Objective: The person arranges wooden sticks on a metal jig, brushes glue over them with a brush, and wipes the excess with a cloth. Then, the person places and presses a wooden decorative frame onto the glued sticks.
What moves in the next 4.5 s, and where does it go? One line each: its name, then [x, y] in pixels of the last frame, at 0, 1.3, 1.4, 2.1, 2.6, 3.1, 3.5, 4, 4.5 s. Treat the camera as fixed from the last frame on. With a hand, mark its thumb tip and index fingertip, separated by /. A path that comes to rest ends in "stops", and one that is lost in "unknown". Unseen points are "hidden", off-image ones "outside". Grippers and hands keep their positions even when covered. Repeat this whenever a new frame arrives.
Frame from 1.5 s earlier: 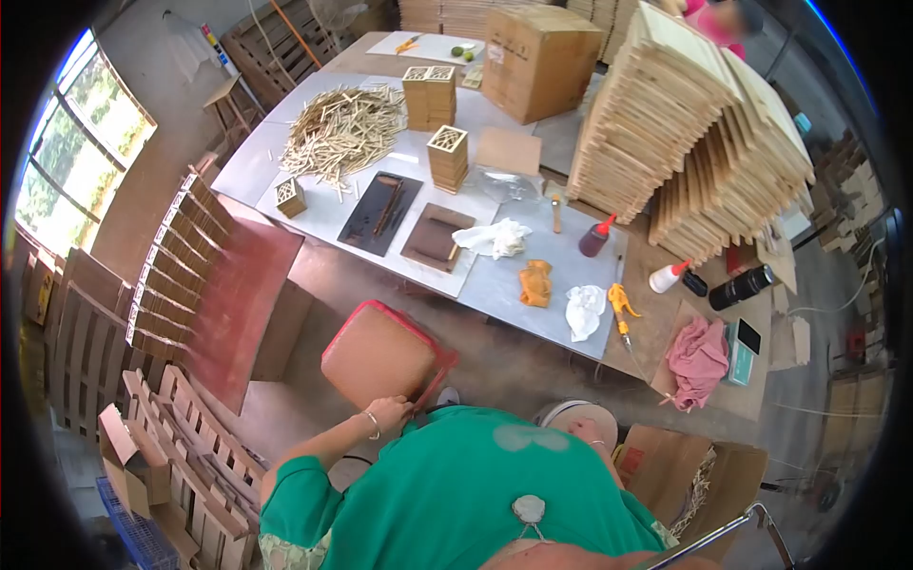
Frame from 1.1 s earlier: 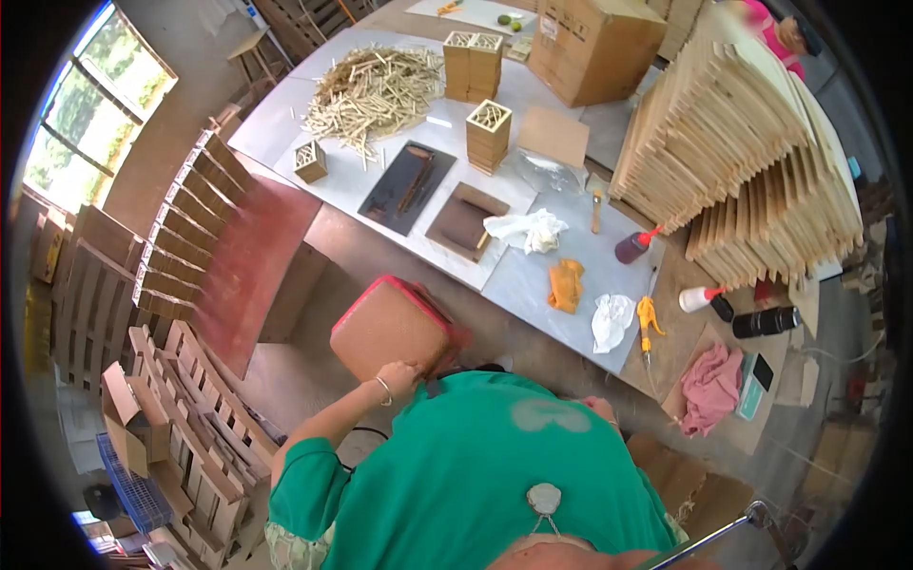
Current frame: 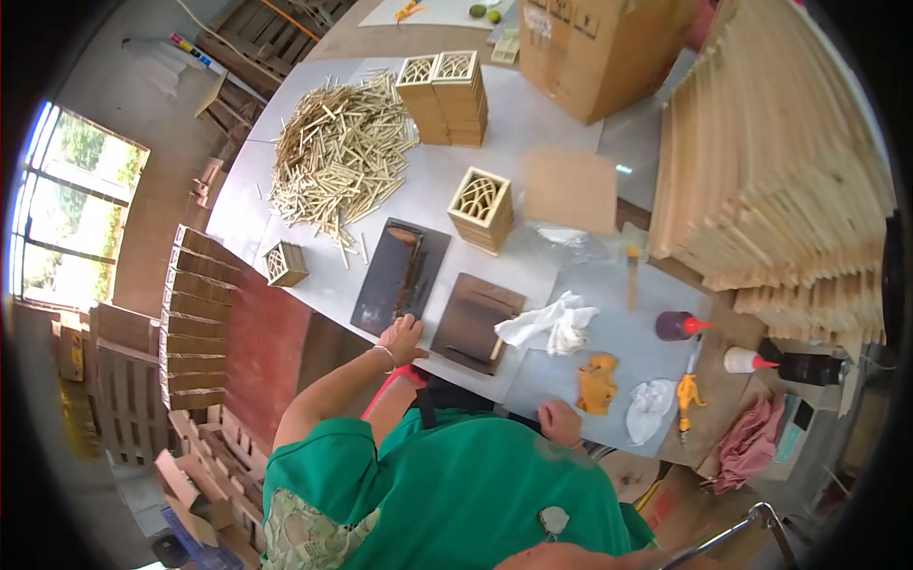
flat wooden stick: hidden hidden hidden hidden hidden hidden [351, 294] [346, 293] [363, 316]
left hand: [424, 357]/[416, 332] [365, 309]/[363, 300] [366, 311]/[363, 301] [342, 254]/[328, 244] [338, 236]/[332, 225] [350, 287]/[351, 271] [344, 307]/[340, 304] [337, 305]/[337, 297] [346, 321]/[350, 313]
right hand: [539, 407]/[543, 408] [565, 388]/[571, 401] [567, 387]/[574, 400] [360, 246]/[364, 236] [340, 231]/[347, 220] [385, 257]/[389, 242] [385, 306]/[387, 296] [352, 287]/[349, 280] [355, 281]/[357, 279]

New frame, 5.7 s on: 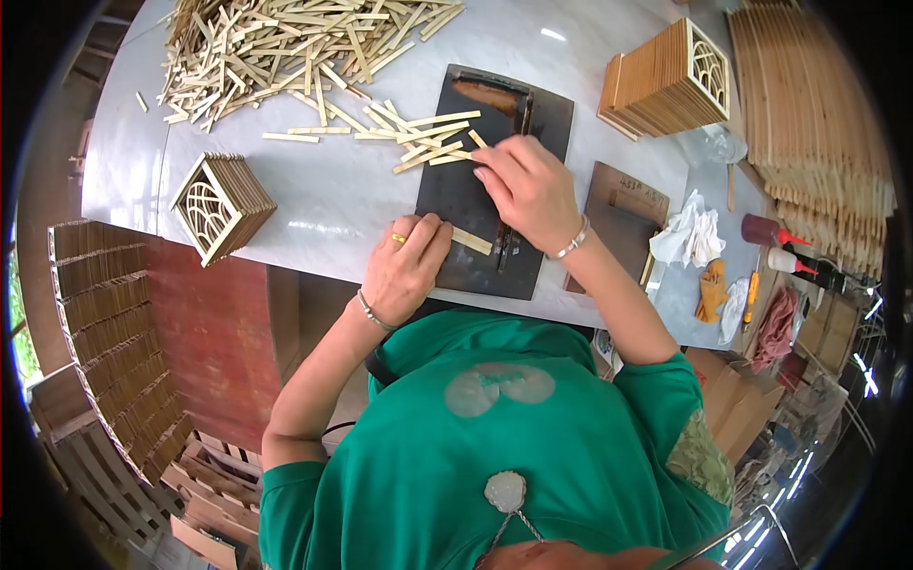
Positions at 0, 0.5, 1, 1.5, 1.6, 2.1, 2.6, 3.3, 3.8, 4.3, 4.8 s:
flat wooden stick: [456, 158] [459, 218] [463, 240] stops
flat wooden stick: [427, 158] [427, 158] [422, 176] [447, 211] [446, 225] [459, 234] stops
flat wooden stick: [482, 144] [482, 144] [482, 144] [482, 144] [482, 144] [476, 172] [445, 224] [448, 226] stops
flat wooden stick: hidden [463, 176] [463, 176] [463, 176] [463, 176] [463, 176] [463, 176] [463, 176] [463, 176] [463, 176] [460, 220]
left hand: [431, 253]/[446, 226] [428, 271]/[440, 245] stops
right hand: [482, 171]/[482, 160] [492, 220]/[492, 213] [458, 184]/[452, 170] [486, 215]/[480, 208] [487, 227]/[481, 220] [504, 189]/[504, 181] [487, 218]/[477, 213] [485, 225]/[484, 219] [486, 223]/[486, 218] [490, 221]/[483, 215] [482, 219]/[476, 214]

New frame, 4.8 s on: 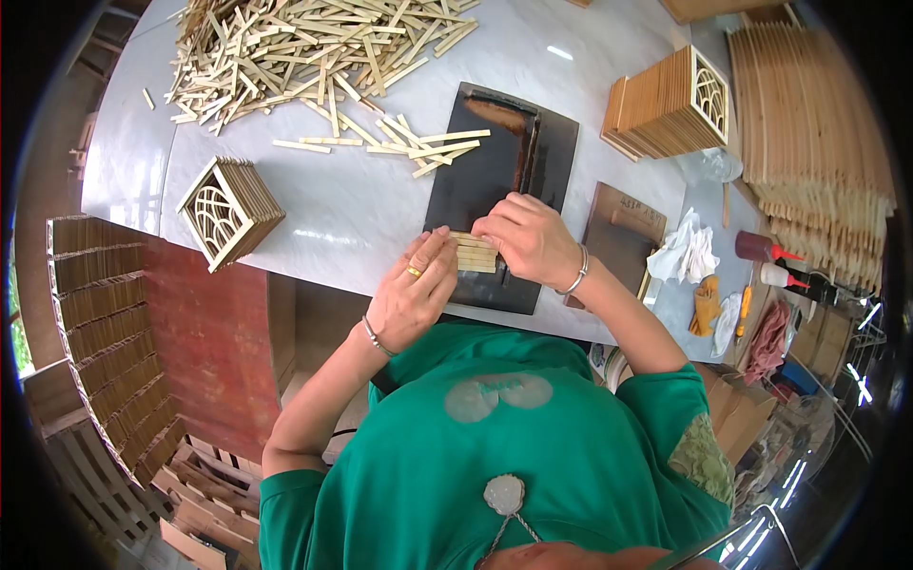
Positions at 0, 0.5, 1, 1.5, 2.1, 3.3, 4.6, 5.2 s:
flat wooden stick: [444, 148] [449, 154] [457, 183] [464, 211] [474, 226] [474, 227] hidden [475, 228]
flat wooden stick: [442, 162] [442, 162] [442, 162] [442, 162] [455, 187] [477, 221] stops
right hand: [489, 235]/[484, 230] [478, 152]/[476, 144] [464, 187]/[463, 175] [502, 218]/[495, 212] [484, 186]/[480, 180] [461, 173]/[455, 161] [430, 173]/[431, 164] [426, 157]/[423, 144]

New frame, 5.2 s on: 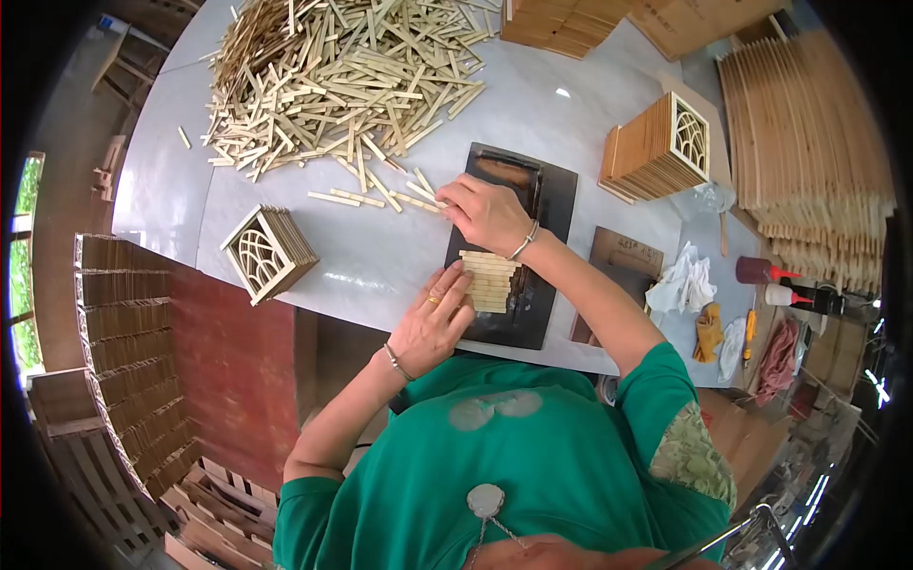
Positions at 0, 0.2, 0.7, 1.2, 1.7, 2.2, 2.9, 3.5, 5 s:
flat wooden stick: [418, 202] [417, 202] [421, 193] [449, 185] [498, 199] [490, 249] stops
flat wooden stick: hidden hidden hidden hidden hidden [453, 189] [491, 239] hidden [492, 244]
flat wooden stick: hidden hidden hidden hidden hidden [437, 187] [437, 187] [414, 194] [493, 239]
flat wooden stick: hidden hidden hidden hidden hidden [385, 190] [385, 190] [385, 190] [488, 228]
right hand: [444, 211]/[441, 199] [446, 210]/[441, 199] [446, 212]/[446, 203] [460, 203]/[467, 191] [511, 214]/[504, 208] [509, 241]/[503, 240] [520, 244]/[512, 238] [434, 199]/[430, 192] [513, 224]/[506, 223]

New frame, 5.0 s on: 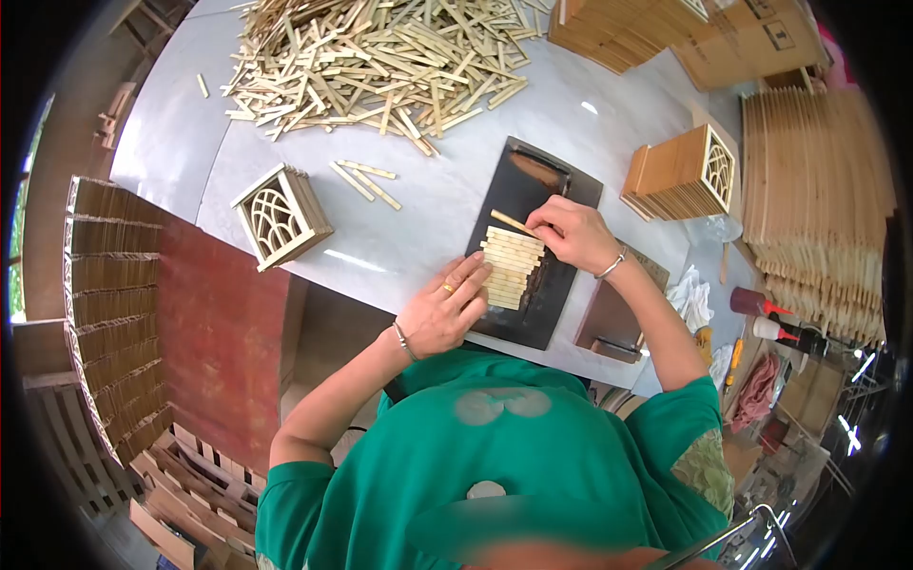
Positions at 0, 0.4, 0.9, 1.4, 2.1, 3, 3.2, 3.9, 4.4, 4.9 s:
flat wooden stick: [377, 190] [409, 184] [447, 178] [508, 211] [508, 220] stops
flat wooden stick: [367, 170] [404, 168] [450, 168] [455, 170] [469, 173] [508, 207] [516, 215] stops
flat wooden stick: [352, 181] [350, 180] [423, 184] [423, 184] [423, 184] [444, 177] [474, 208] [450, 184] [518, 210] [519, 210]
right hand: [539, 223]/[531, 221] [369, 197]/[371, 178] [470, 195]/[474, 182] [536, 217]/[543, 213] [493, 177]/[498, 176] [471, 185]/[467, 179] [523, 186]/[522, 182] [480, 178]/[480, 175] [548, 210]/[542, 207] [438, 148]/[436, 138]

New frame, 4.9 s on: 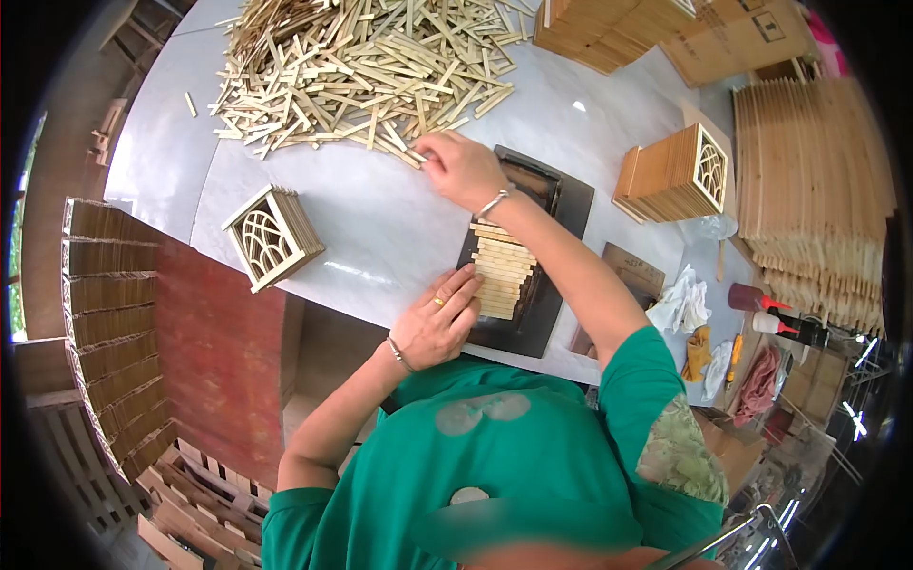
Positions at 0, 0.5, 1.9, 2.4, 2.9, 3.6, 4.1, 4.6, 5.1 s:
flat wooden stick: [492, 313] [493, 314] [494, 314] [497, 310] [499, 287] [506, 278] stops
flat wooden stick: [494, 308] [495, 309] [494, 309] [498, 305] [500, 282] [507, 273] stops
flat wooden stick: [495, 302] [495, 303] [496, 303] [499, 300] [501, 277] [509, 268] stops
flat wooden stick: [496, 296] [497, 298] [498, 298] [500, 294] [504, 272] [510, 263] stops
flat wooden stick: [498, 291] [499, 292] [498, 292] [502, 289] [505, 266] [512, 258] stops
flat wooden stick: [498, 285] [499, 287] [499, 287] [501, 284] [506, 261] [513, 253] stops
flat wooden stick: [499, 279] [499, 279] [499, 279] [499, 279] [504, 256] [511, 248] stops
flat wooden stick: [501, 274] [501, 274] [501, 274] [501, 274] [506, 250] [513, 241] stops
flat wooden stick: [504, 268] [504, 268] [504, 268] [504, 268] [510, 244] [516, 236] stops
flat wooden stick: [499, 261] [499, 261] [499, 261] [499, 261] [505, 236] [513, 227] stops
flat wooden stick: [505, 255] [505, 255] [505, 255] [505, 255] [513, 231] [518, 221] stops
flat wooden stick: [506, 249] [506, 249] [506, 249] [506, 249] [513, 226] [517, 215] stops
flat wooden stick: [506, 244] [506, 244] [506, 244] [506, 244] [513, 220] [517, 209] stops
flat wooden stick: [502, 237] [502, 237] [502, 237] [502, 237] [510, 213] [516, 201] stops
flat wooden stick: [496, 231] [496, 231] [496, 231] [496, 231] [508, 207] [517, 194] stops
flat wooden stick: [506, 224] [506, 224] [506, 224] [506, 224] [512, 202] [517, 188] stops
flat wooden stick: [509, 219] [510, 220] [510, 220] [510, 220] [517, 198] [523, 185] stops
flat wooden stick: [409, 148] [495, 176] [517, 215] [515, 216] [521, 195] [527, 181] stops
flat wooden stick: hidden [443, 134] [512, 195] [515, 210] [522, 189] [530, 176] stops
left hand: [466, 320]/[473, 301] [468, 319]/[475, 303] [468, 319]/[476, 303] [468, 311]/[479, 295] [471, 282]/[482, 271] [479, 270]/[492, 260] [479, 270]/[491, 259] [483, 265]/[495, 254] [486, 268]/[496, 254]
right hand: [425, 161]/[423, 150] [514, 186]/[514, 175] [531, 201]/[529, 194] [535, 212]/[530, 210] [540, 194]/[536, 191] [568, 221]/[566, 215] [556, 189]/[556, 186] [556, 228]/[559, 219] [526, 290]/[541, 259]

